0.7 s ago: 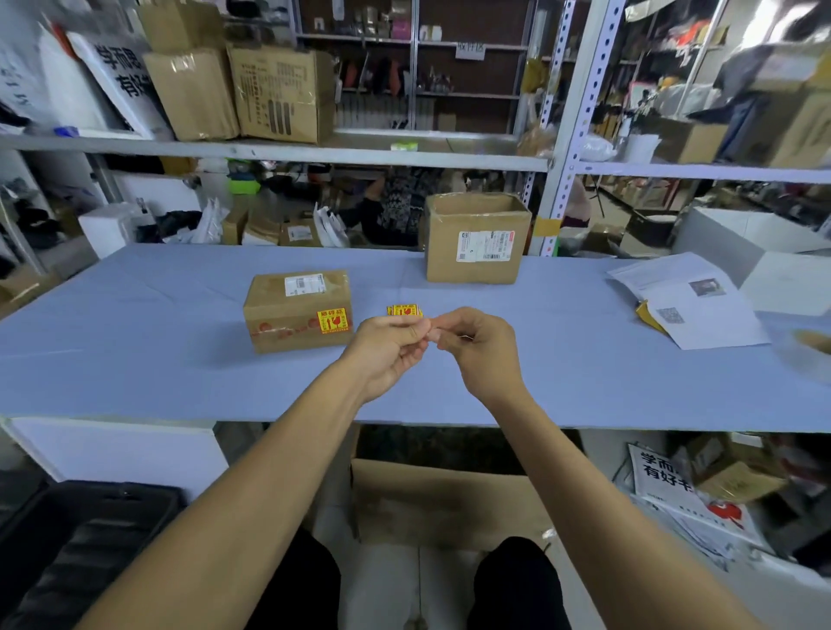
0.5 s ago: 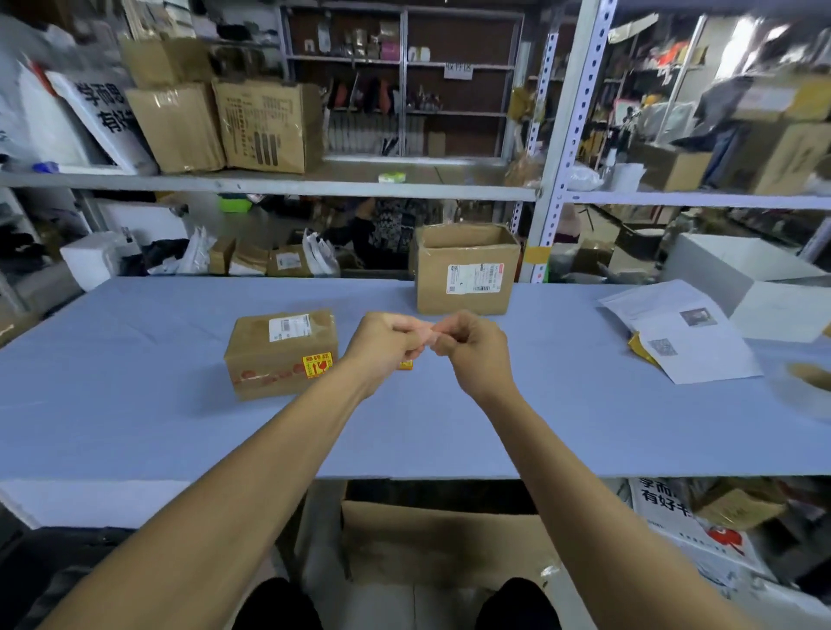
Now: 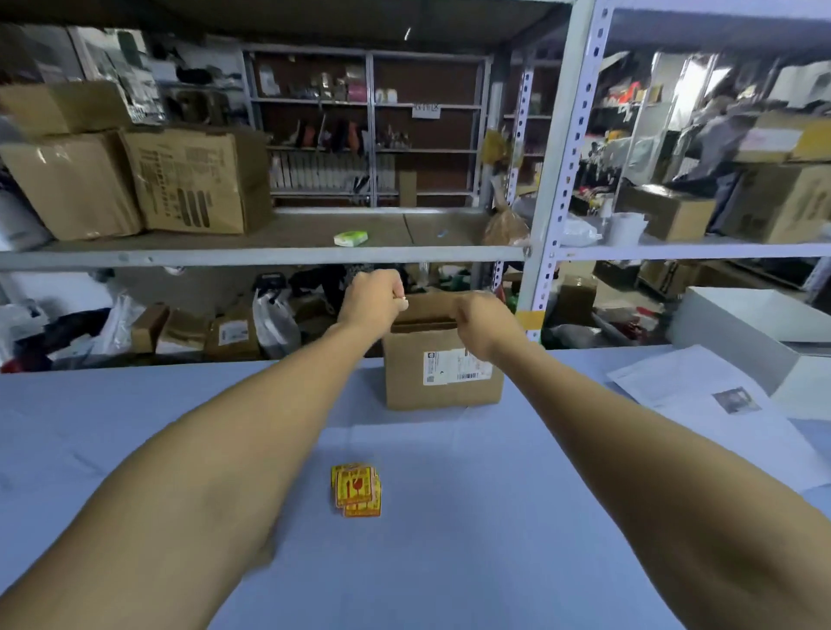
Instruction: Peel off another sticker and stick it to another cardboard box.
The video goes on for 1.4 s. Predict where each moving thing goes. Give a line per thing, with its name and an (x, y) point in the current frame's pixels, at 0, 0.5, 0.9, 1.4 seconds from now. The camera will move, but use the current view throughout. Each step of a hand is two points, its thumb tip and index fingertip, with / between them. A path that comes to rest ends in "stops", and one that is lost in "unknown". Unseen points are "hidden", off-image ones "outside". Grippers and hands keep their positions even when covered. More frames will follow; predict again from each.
small sealed cardboard box with yellow sticker: (160, 563) (160, 563) (166, 539) (179, 572)
left hand: (402, 301)/(399, 303) (372, 309)/(372, 328) (187, 502)/(184, 462) (164, 601)/(152, 505)
right hand: (471, 321)/(467, 331) (451, 315)/(447, 324) (270, 473)/(275, 448) (253, 576)/(256, 483)

